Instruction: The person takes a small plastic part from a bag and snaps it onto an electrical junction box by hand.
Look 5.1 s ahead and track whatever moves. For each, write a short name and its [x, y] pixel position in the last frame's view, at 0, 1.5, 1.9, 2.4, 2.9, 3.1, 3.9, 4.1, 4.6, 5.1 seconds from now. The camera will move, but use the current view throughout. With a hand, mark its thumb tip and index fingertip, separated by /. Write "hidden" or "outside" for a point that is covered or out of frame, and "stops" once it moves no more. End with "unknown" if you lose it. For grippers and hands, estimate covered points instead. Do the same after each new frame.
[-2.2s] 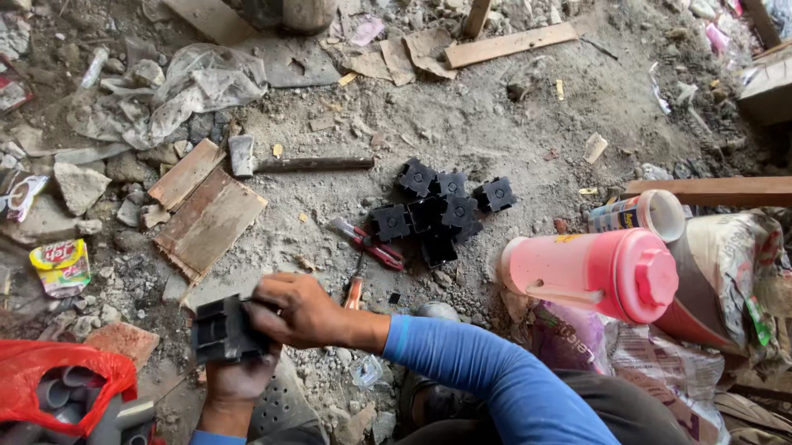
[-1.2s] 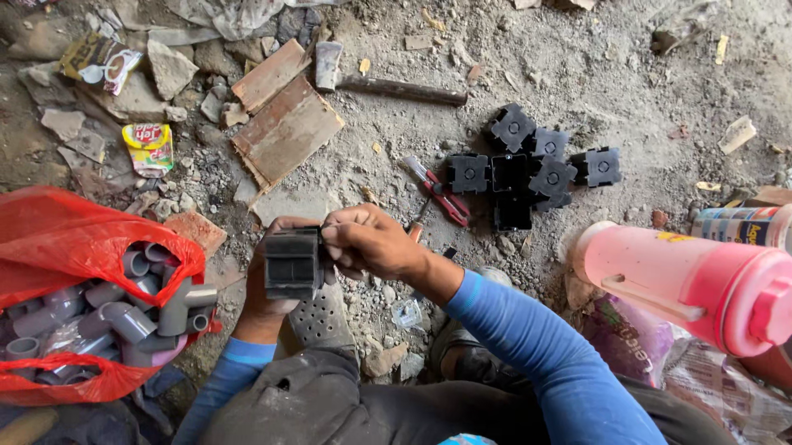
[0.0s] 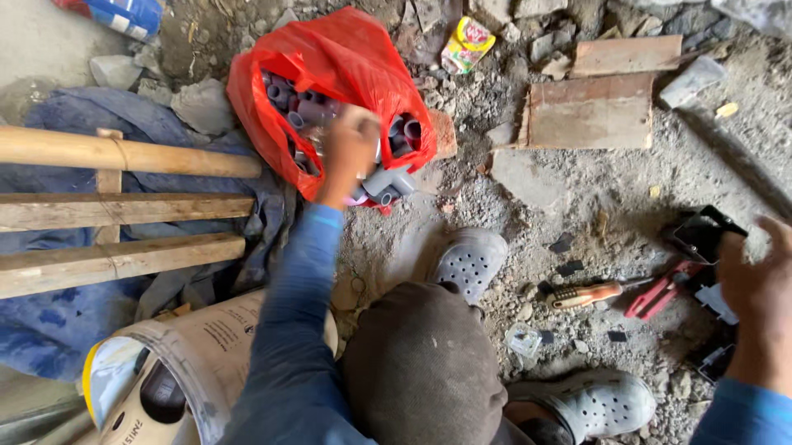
black junction box: hidden hidden hidden hidden hidden hidden hidden hidden [358, 173] [467, 224]
black junction box: hidden hidden hidden hidden hidden hidden hidden hidden [344, 171] [446, 217]
red plastic bag of pipe fittings: [332, 105] [329, 119] [316, 130] [318, 123] [320, 124] [328, 124] [321, 115] [321, 101] [372, 127] [372, 127]
left hand: [377, 122]/[372, 124] [317, 27]/[307, 16] [319, 13]/[306, 4] [318, 8]/[304, 0] [299, 30]/[284, 23] [290, 45]/[274, 38] [296, 67]/[278, 62] [284, 82]/[265, 79] [367, 201]/[350, 198] [458, 246]/[450, 229]
right hand: [737, 246]/[748, 236] [624, 210]/[635, 189] [588, 217]/[596, 199] [579, 222]/[586, 208] [581, 229]/[589, 212] [582, 232]/[591, 216] [572, 218]/[581, 203] [589, 228]/[598, 214] [652, 281]/[666, 267] [642, 283]/[649, 282]

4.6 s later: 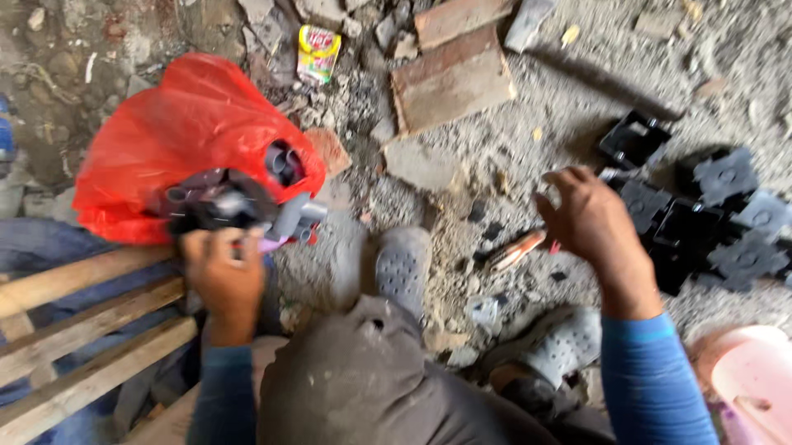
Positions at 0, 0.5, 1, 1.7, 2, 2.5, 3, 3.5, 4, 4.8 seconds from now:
black junction box: [241, 206] [376, 210] [386, 201] [364, 168] [377, 177] [379, 174] [364, 183] [390, 176] [396, 171] [482, 168]
black junction box: [198, 216] [331, 213] hidden hidden hidden [345, 209] stops
red utility knife: [597, 175] [597, 175] [597, 175] [597, 175] [597, 175] [597, 175] [562, 206] [592, 193] [588, 197] [577, 163]
red plastic bag of pipe fittings: [200, 155] [200, 155] [200, 155] [200, 155] [200, 155] [238, 142] [224, 149] stops
left hand: [258, 229]/[240, 233] [371, 234]/[357, 222] [364, 194]/[368, 181] [365, 180]/[354, 170] [364, 184]/[356, 166] [207, 176]/[174, 156] [372, 205]/[354, 160] [386, 190]/[381, 139] [357, 162]/[407, 148] [486, 180]/[486, 134]
right hand: [536, 196]/[545, 178] [538, 200]/[547, 196] [539, 210]/[550, 195] [540, 202]/[550, 190] [537, 202]/[545, 186] [531, 204]/[538, 190] [564, 193]/[568, 200] [582, 202]/[602, 198] [585, 213]/[610, 206] [559, 190]/[568, 169]

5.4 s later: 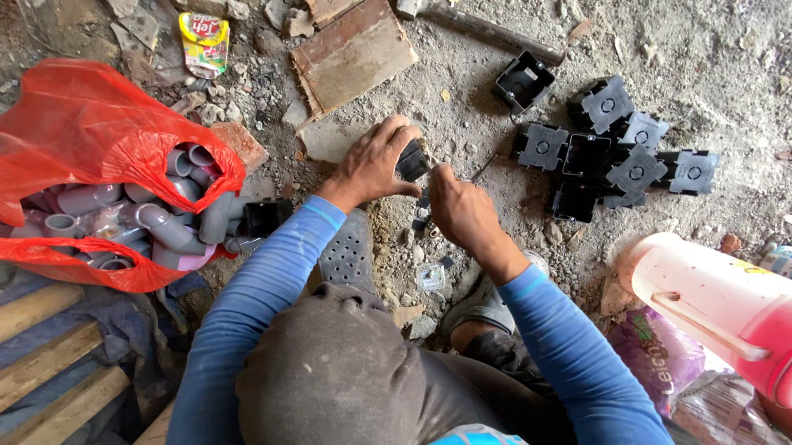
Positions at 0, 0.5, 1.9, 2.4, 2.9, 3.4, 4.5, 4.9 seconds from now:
black junction box: [412, 161] [407, 178] [400, 185] [397, 182] [398, 187] [390, 182] stops
left hand: [423, 199]/[416, 129] [404, 195]/[405, 154] [396, 199]/[400, 169] [392, 197]/[399, 166] [381, 171]/[397, 164] [374, 167]/[374, 157] [377, 164]/[382, 149] [377, 163]/[380, 154]
right hand: [433, 184]/[441, 182] [422, 190]/[433, 193] [412, 202]/[424, 202] stops

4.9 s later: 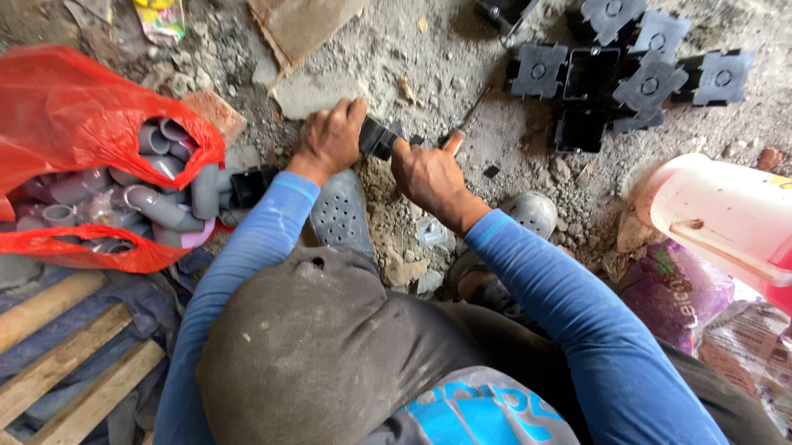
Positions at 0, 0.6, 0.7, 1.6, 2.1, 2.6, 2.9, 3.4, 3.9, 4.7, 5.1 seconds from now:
black junction box: [377, 140] [378, 133] [379, 136] [383, 136] [381, 137] [382, 143] [378, 125] [383, 140] [378, 131] [347, 118] [327, 120]
left hand: [354, 120]/[356, 109] [355, 117]/[354, 111] [354, 114]/[355, 110] [364, 118]/[362, 108] [363, 115]/[359, 108] [368, 117]/[365, 109] [360, 106]/[358, 96] [366, 116]/[365, 106] [362, 113]/[365, 98] [301, 63]/[341, 90] [267, 84]/[331, 84]
right hand: [394, 158]/[407, 156] [396, 157]/[408, 157] [396, 155]/[406, 155] [401, 160]/[412, 161] [398, 161]/[408, 158] [401, 160]/[411, 162] [398, 158]/[407, 154] [402, 161]/[408, 158] [399, 159]/[411, 159] [363, 148]/[384, 158] [383, 119]/[386, 138]

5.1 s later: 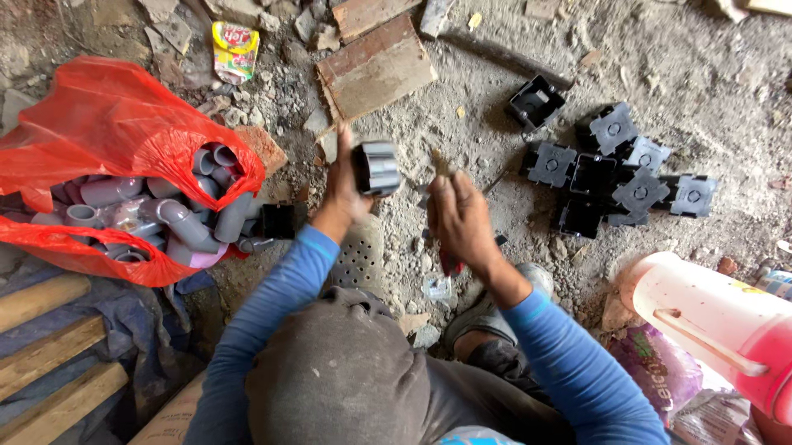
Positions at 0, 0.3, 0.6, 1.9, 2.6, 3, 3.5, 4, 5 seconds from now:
black junction box: [376, 168] [392, 198] [395, 188] [373, 196] [385, 195] [382, 191] stops
left hand: [333, 128]/[384, 138] [393, 147]/[400, 177] [398, 173]/[395, 156] [376, 186]/[363, 170] [383, 183]/[382, 171] [382, 177]/[366, 170] [376, 191]/[361, 202] stops
right hand: [437, 180]/[433, 195] [414, 197]/[412, 179] [411, 186]/[409, 175] [409, 219]/[419, 214] [398, 225]/[407, 219] [396, 224]/[404, 219] [393, 225]/[403, 222] [391, 227]/[400, 226] [394, 237]/[405, 235]

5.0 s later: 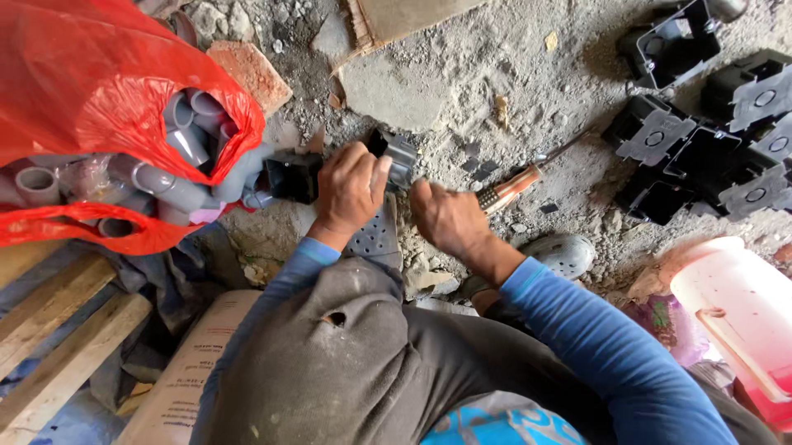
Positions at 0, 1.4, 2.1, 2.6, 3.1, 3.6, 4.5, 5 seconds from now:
black junction box: [394, 158] [393, 158] [394, 166] [410, 185] [443, 190] [436, 197] [409, 181] [418, 177]
red utility knife: hidden hidden hidden [463, 231] [488, 238] [486, 236] [478, 195] hidden
left hand: [390, 158]/[373, 170] [396, 163]/[377, 175] [394, 166]/[374, 178] [376, 163]/[394, 173] [437, 223]/[445, 199] [434, 224]/[447, 197] [421, 216]/[393, 150] [424, 209]/[395, 151]
right hand: [415, 203]/[428, 200] [424, 189]/[438, 195] [422, 190]/[437, 189] [450, 224]/[460, 222] [453, 230]/[465, 159] [465, 222]/[454, 172] [464, 179]/[470, 188] [441, 205]/[457, 209]

